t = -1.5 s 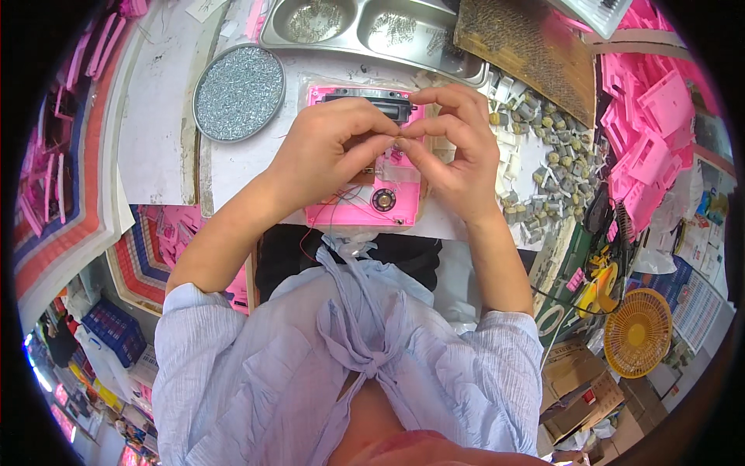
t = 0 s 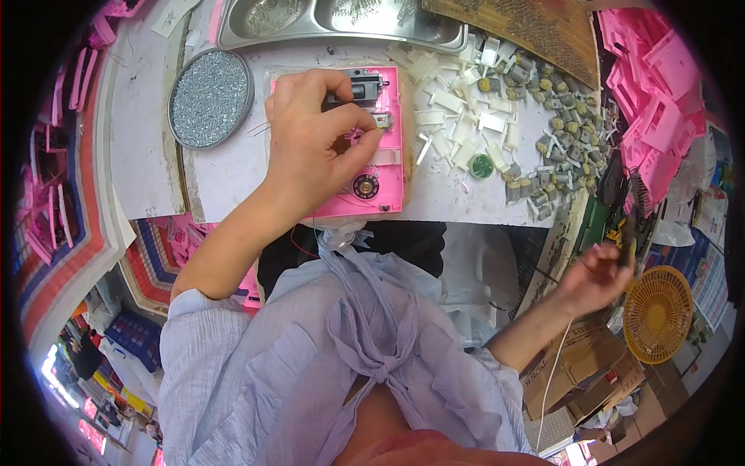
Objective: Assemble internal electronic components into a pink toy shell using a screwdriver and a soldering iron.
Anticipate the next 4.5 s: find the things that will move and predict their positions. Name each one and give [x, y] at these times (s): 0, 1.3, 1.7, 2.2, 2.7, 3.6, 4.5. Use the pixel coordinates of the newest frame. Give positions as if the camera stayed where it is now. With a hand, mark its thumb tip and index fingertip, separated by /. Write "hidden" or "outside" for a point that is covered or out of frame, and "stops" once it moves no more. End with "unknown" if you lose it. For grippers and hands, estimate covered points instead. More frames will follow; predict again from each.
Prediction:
black soldering iron: [629, 236] [466, 194] [468, 195] [471, 185] [467, 188] [496, 176] [467, 170]
right hand: [623, 268]/[625, 254] [459, 204]/[475, 188] [455, 202]/[472, 186] [459, 200]/[475, 182] [454, 201]/[469, 185] [471, 198]/[490, 181] [452, 192]/[463, 176]

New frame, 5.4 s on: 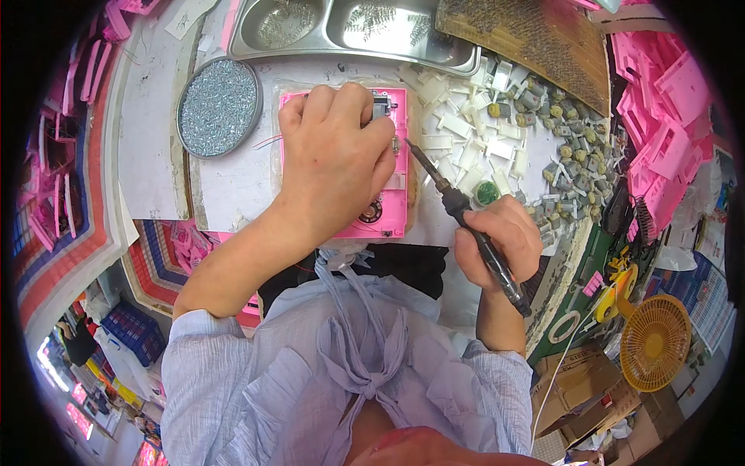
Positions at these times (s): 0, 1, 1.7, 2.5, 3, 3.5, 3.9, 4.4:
black soldering iron: [474, 227] [474, 173] [394, 97] [467, 175] [435, 209] stops
left hand: [385, 146]/[377, 142] [332, 133]/[331, 124] [344, 137]/[346, 135] [343, 136]/[330, 132] [338, 138]/[324, 136] [337, 137]/[324, 136] stops
right hand: [459, 225]/[473, 212] [446, 192]/[465, 156] [358, 132]/[363, 66] [438, 176]/[461, 147] [417, 206]/[423, 182] [411, 202]/[414, 181] [420, 204]/[418, 185] [415, 204]/[420, 180]

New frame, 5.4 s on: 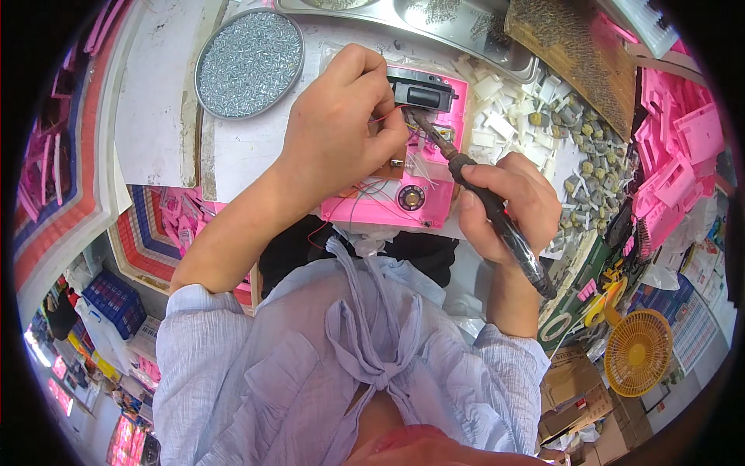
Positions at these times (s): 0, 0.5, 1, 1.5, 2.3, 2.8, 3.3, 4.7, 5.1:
black soldering iron: [483, 196] [487, 204] [497, 206] [494, 205] [485, 201] [492, 208] [509, 216] [508, 252] [504, 250]
left hand: [392, 113]/[379, 111] [392, 112]/[378, 112] [389, 111]/[376, 106] [395, 114]/[381, 111] [389, 114]/[381, 108] [389, 113]/[380, 107] [393, 116]/[383, 109] [401, 180]/[413, 172] [408, 186]/[410, 175]
right hand: [467, 185]/[473, 166] [468, 200]/[481, 174] [477, 203]/[494, 179] [474, 201]/[491, 180] [466, 197]/[481, 174] [473, 205]/[487, 181] [494, 209]/[510, 191] [482, 249]/[491, 231] [480, 248]/[487, 230]

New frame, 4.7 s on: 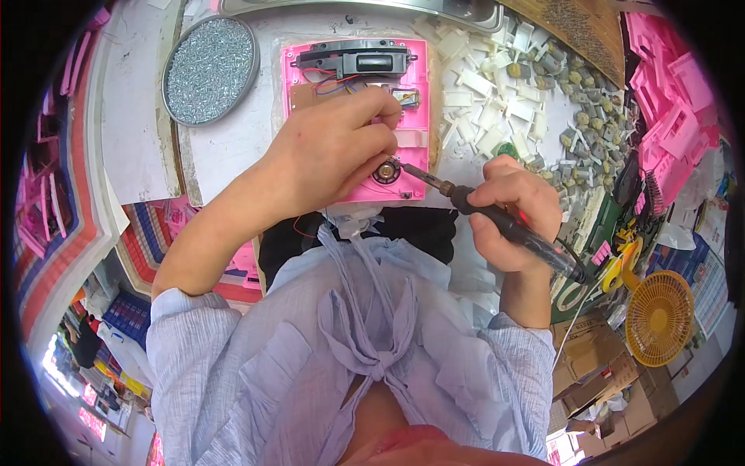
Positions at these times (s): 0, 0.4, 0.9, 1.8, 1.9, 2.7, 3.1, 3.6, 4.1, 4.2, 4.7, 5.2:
black soldering iron: [495, 216] [487, 213] [509, 220] [494, 215] [494, 214] [582, 241] [654, 290] [653, 217] stops
left hand: [376, 155]/[384, 144] [383, 160]/[382, 148] [374, 159]/[382, 147] [368, 160]/[385, 148] [368, 161]/[385, 148] [364, 159]/[365, 148] [353, 155]/[366, 144] [342, 168]/[361, 146] [353, 166]/[374, 146] [357, 156]/[378, 136] [379, 126]/[393, 100] [384, 110]/[393, 96]
right hand: [470, 216]/[477, 196] [467, 216]/[471, 195] [489, 220]/[496, 201] [471, 220]/[478, 199] [471, 220]/[477, 198] [573, 240]/[583, 220] [653, 289]/[655, 287] [638, 238]/[634, 222] [418, 102]/[436, 101] [411, 99]/[438, 104] [422, 102]/[435, 107] [419, 95]/[433, 97]

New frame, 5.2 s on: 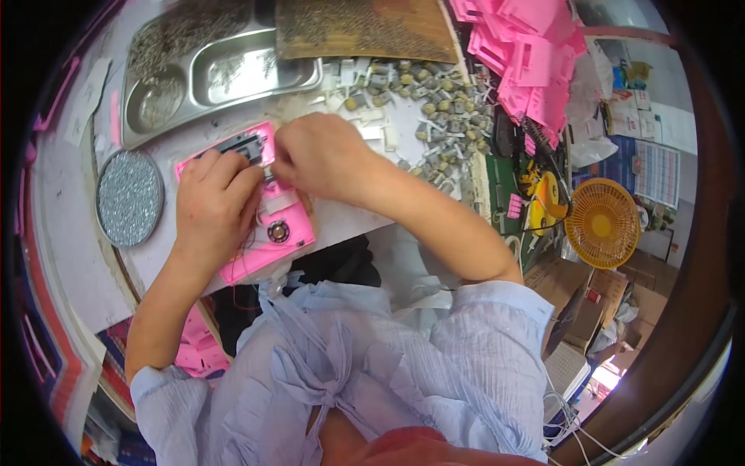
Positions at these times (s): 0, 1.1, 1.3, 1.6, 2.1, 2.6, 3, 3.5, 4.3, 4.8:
pink plastic shell cover: hidden [418, 108] [208, 115] [238, 173] [249, 192] [246, 200] [242, 196] stops
left hand: [256, 189]/[256, 176] [288, 152]/[286, 107] [200, 173]/[188, 122] [203, 212]/[211, 175] [228, 219]/[180, 170] [226, 241]/[185, 206] [256, 282]/[235, 281] [251, 276]/[253, 282] [240, 275]/[254, 283] [246, 275]/[250, 283]
right hand: [280, 164]/[291, 160] [486, 109]/[473, 50] [311, 126]/[316, 29] [310, 191]/[315, 131] [299, 213]/[290, 170] [290, 217]/[263, 183] [245, 254]/[208, 241] [247, 270]/[216, 261] stops

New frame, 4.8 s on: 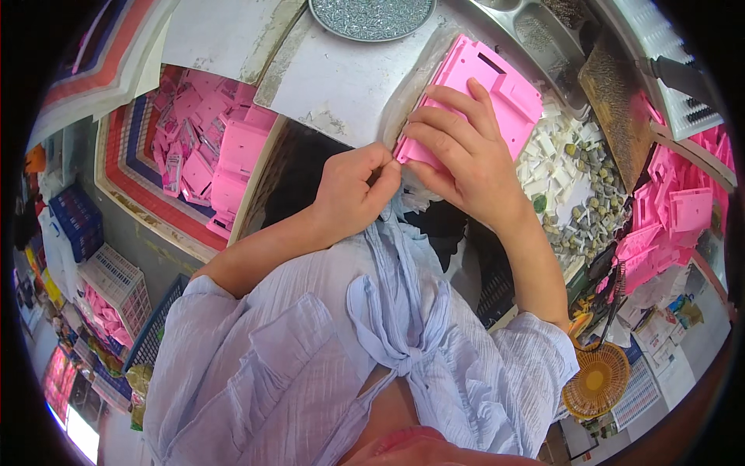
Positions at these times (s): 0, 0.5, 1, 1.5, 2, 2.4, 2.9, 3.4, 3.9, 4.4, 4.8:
left hand: [394, 167]/[386, 175] [391, 171]/[388, 182] [436, 123]/[453, 106] [419, 129]/[461, 127] [418, 126]/[462, 124] [419, 129]/[462, 126] [430, 123]/[456, 114] outside outside [417, 32]/[404, 28] [407, 49]/[402, 54]
right hand: [417, 164]/[412, 130] [411, 160]/[410, 131] [433, 150]/[462, 71] [501, 103]/[549, 85] [522, 122]/[525, 118] [512, 121]/[522, 126] [500, 22]/[495, 14] outside [532, 89]/[531, 90] [527, 89]/[531, 91] [542, 88]/[539, 89]

